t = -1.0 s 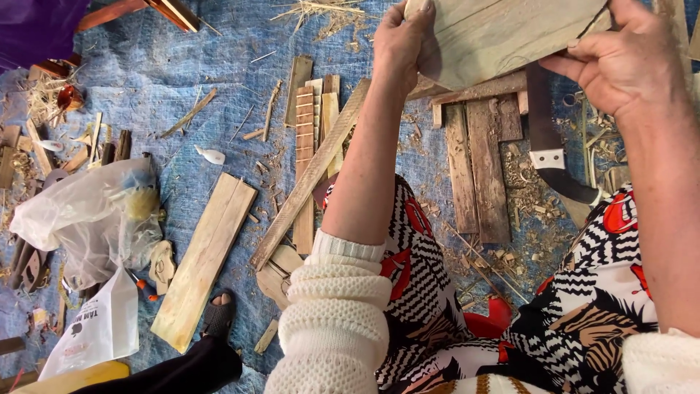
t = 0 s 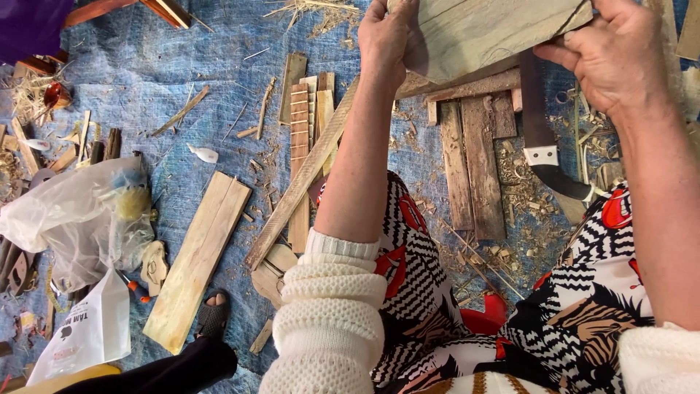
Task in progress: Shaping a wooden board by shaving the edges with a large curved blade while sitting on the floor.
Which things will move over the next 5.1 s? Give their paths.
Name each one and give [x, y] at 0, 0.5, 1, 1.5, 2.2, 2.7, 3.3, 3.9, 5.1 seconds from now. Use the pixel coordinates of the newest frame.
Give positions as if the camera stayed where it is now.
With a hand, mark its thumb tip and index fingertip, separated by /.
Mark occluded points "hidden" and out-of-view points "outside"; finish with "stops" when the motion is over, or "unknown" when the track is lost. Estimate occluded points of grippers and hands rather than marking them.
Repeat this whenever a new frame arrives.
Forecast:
pale wooden board with rounded corners: [497, 27] [496, 29] [495, 26] [498, 22] [501, 20] outside outside outside [474, 20]
left hand: [407, 2]/[403, 1] [406, 1]/outside outside outside outside outside outside outside [523, 102]/outside
right hand: [565, 37]/outside [574, 33]/outside [572, 34]/outside [578, 26]/outside [583, 37]/outside [581, 31]/outside [533, 27]/outside [554, 9]/outside [549, 29]/[548, 9]

